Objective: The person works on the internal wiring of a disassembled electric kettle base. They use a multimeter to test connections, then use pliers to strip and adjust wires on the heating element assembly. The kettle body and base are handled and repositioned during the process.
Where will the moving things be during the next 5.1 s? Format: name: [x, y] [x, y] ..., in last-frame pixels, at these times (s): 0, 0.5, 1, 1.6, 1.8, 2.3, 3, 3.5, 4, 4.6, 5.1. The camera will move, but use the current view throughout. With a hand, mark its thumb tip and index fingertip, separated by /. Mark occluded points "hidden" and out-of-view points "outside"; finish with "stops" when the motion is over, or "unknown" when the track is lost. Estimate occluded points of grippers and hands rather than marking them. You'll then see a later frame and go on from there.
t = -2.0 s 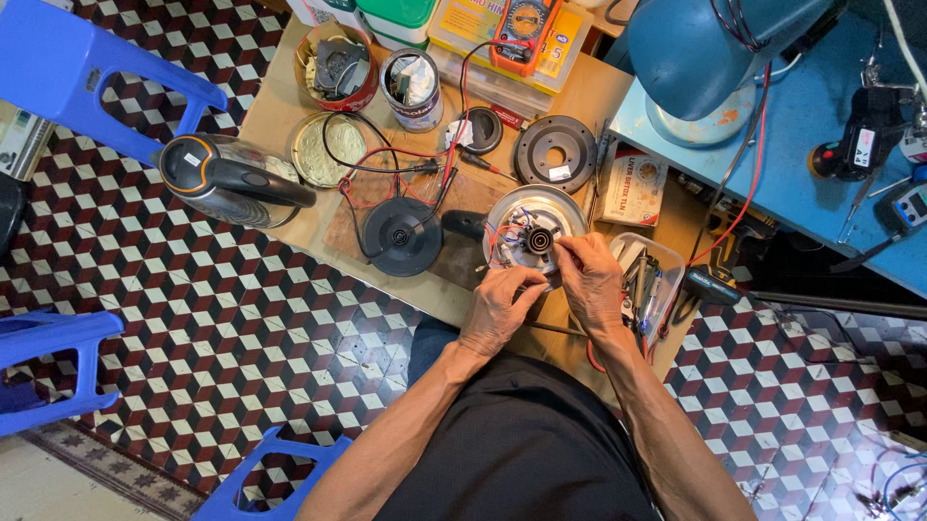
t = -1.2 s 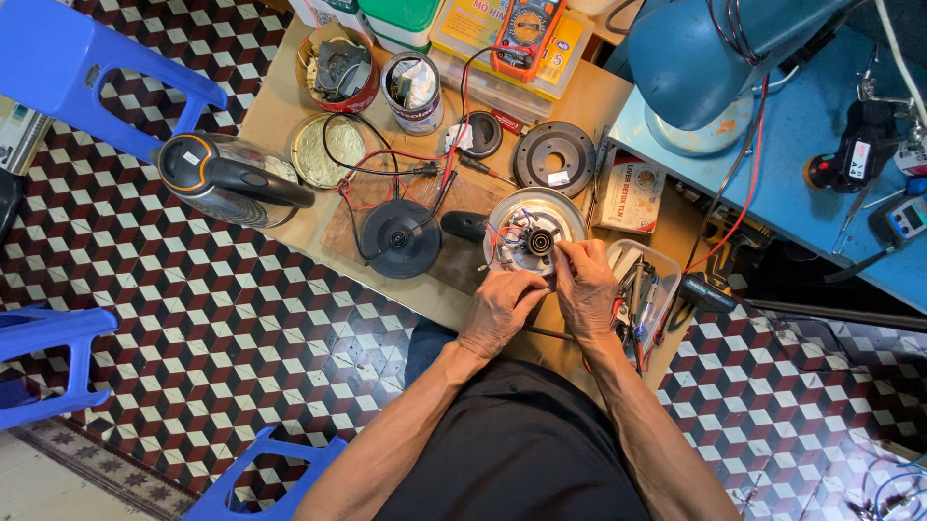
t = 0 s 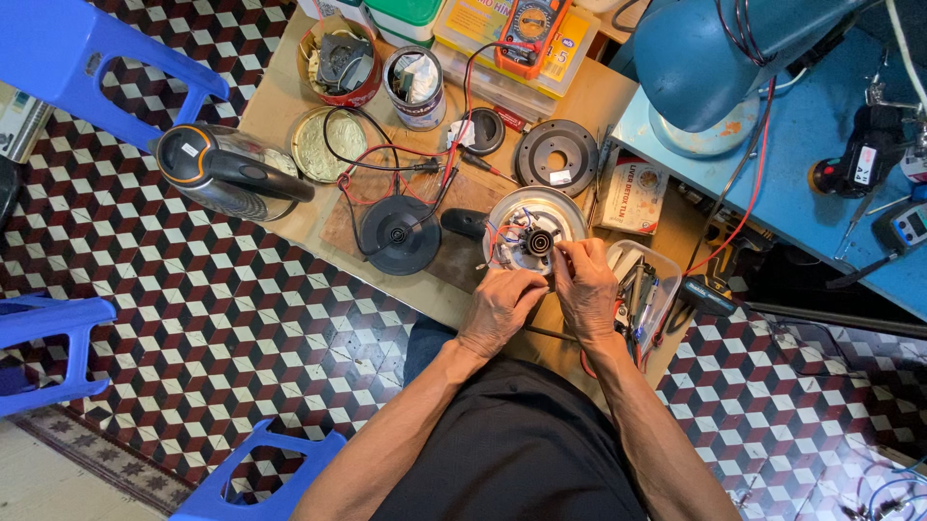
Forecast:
left hand: [543, 290]/[539, 284] [543, 290]/[539, 284] [542, 290]/[538, 284] [541, 291]/[539, 286] [542, 291]/[539, 286] [542, 291]/[539, 286] [542, 290]/[539, 283] [512, 286]/[515, 276] [508, 247]/[503, 235] [519, 252]/[516, 245] [521, 251]/[514, 248]

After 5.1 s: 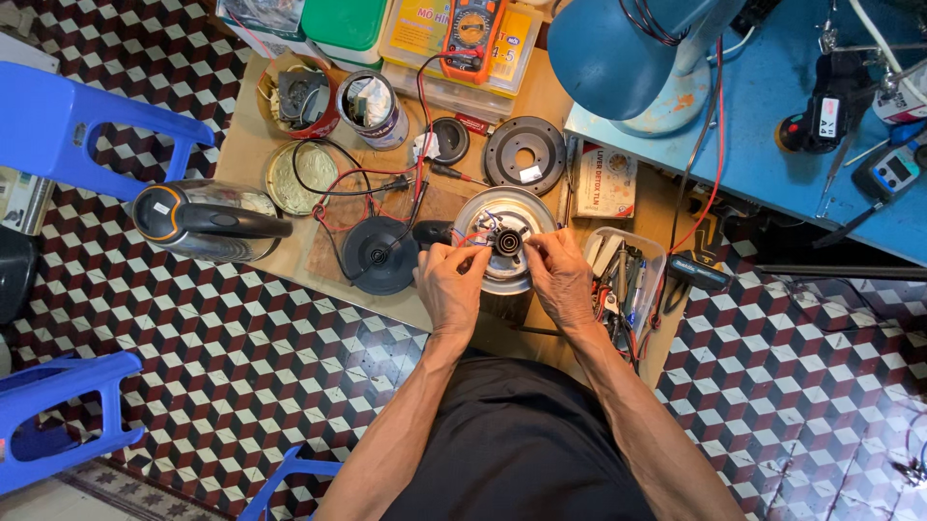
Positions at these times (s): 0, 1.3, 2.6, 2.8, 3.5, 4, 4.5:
left hand: [489, 254]/[482, 251] [482, 254]/[470, 252] [486, 258]/[480, 252] [486, 259]/[481, 251] [492, 198]/[487, 181] [468, 205]/[471, 198] [458, 199]/[471, 194]

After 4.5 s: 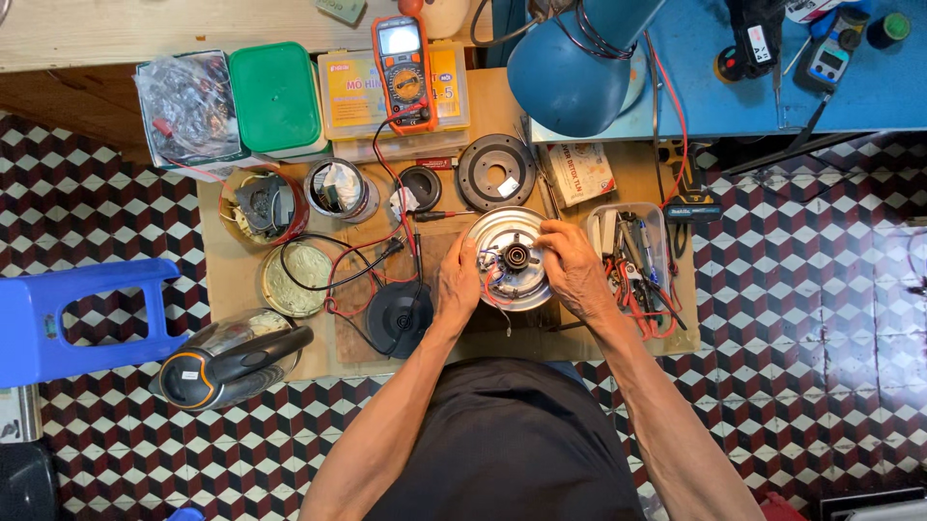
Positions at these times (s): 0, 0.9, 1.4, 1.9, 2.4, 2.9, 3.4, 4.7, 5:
left hand: [467, 237]/[471, 225] [520, 245]/[471, 208] [521, 244]/[472, 207] [521, 244]/[472, 205] [522, 242]/[473, 204] [524, 243]/[476, 205] [523, 245]/[476, 209] stops

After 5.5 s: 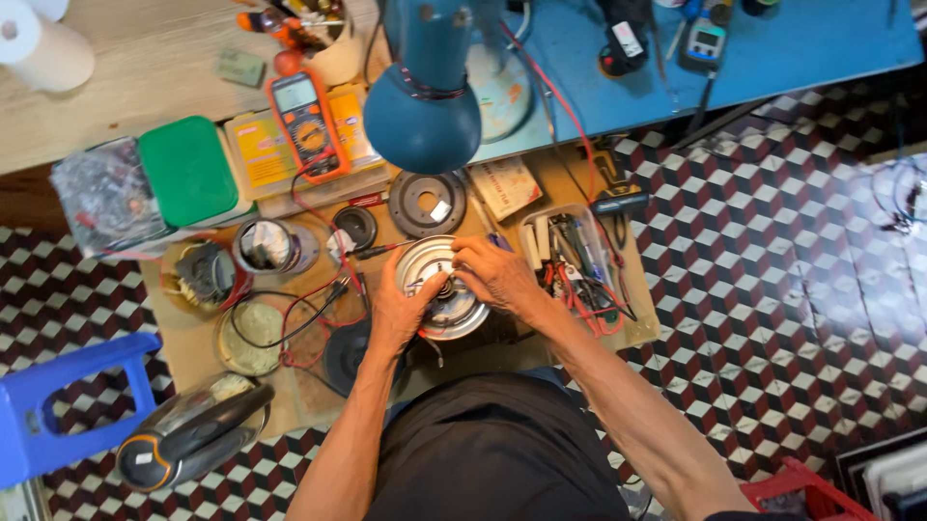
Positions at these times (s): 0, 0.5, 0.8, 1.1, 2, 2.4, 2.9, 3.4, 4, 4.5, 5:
steel kettle with exposed wiring: [442, 287] [443, 285] [440, 285] [439, 284] [442, 285] [435, 279] [419, 275] [422, 272] [413, 271] [414, 275] [420, 280]
left hand: [439, 277]/[401, 248] [441, 277]/[401, 246] [438, 277]/[399, 246] [438, 276]/[399, 245] [442, 276]/[402, 246] [430, 270]/[394, 250] [409, 267]/[378, 262] [412, 266]/[379, 260] [399, 265]/[370, 261] [402, 270]/[371, 266] [410, 278]/[374, 266]
right hand: [458, 277]/[459, 264] [456, 275]/[457, 265] [455, 275]/[453, 264] [454, 275]/[455, 266] [457, 272]/[460, 264] [463, 256]/[470, 248] [503, 272]/[508, 263] [486, 229]/[492, 224] [472, 192]/[482, 190] [512, 285]/[521, 289] [482, 322]/[484, 321]

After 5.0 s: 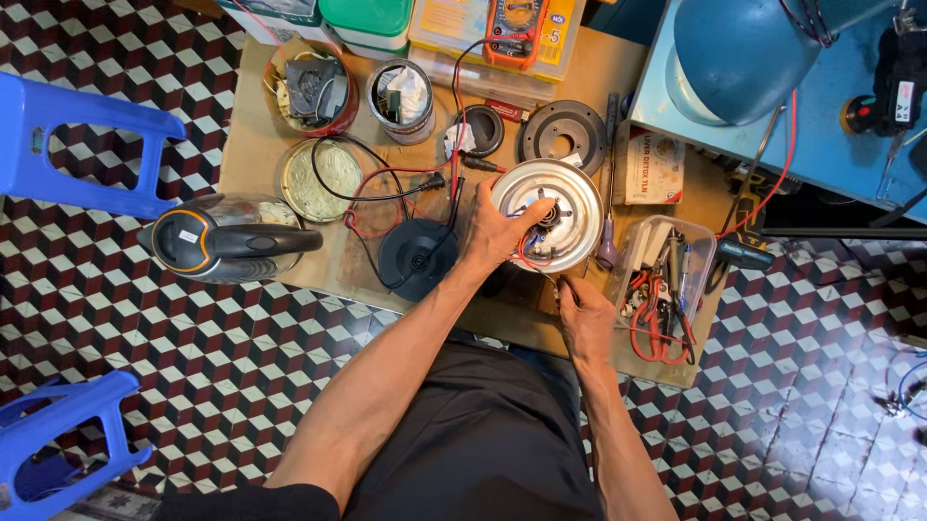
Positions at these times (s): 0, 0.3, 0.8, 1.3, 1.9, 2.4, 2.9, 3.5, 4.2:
right hand: [566, 286]/[565, 286] [553, 288]/[553, 281] [596, 252]/[588, 241] [563, 251]/[566, 248] [559, 244]/[563, 239] stops

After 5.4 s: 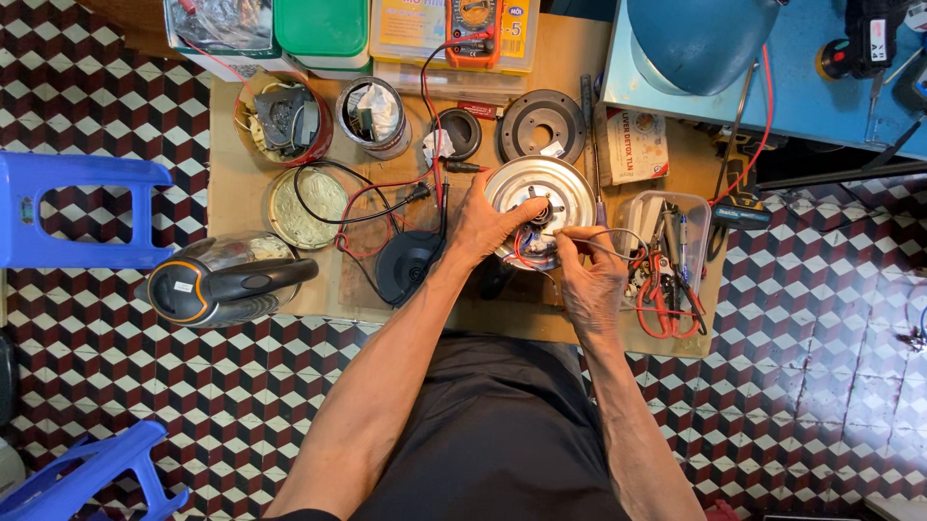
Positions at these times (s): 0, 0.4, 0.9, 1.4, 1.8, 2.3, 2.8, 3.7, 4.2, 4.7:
steel kettle with exposed wiring: [539, 211] [536, 210] [537, 212] [538, 212] [538, 212] [536, 212] [538, 212] [540, 217] [546, 216] [561, 229]
pliers with red and black handles: [649, 263] [649, 263] [649, 263] [649, 263] [649, 263] [649, 263] [649, 263] [651, 257] [738, 290] [704, 264]
left hand: [539, 206]/[502, 168] [539, 205]/[505, 168] [541, 206]/[506, 170] [540, 208]/[507, 172] [540, 206]/[507, 172] [540, 206]/[507, 172] [536, 205]/[505, 170] [542, 210]/[504, 178] [547, 212]/[511, 173] [570, 228]/[521, 184]
right hand: [560, 235]/[563, 232] [560, 237]/[561, 235] [560, 237]/[562, 235] [559, 238]/[561, 237] [560, 235]/[560, 233] [559, 238]/[561, 237] [556, 239]/[558, 237] [654, 263]/[669, 258] [762, 324]/[767, 316] [695, 271]/[667, 247]

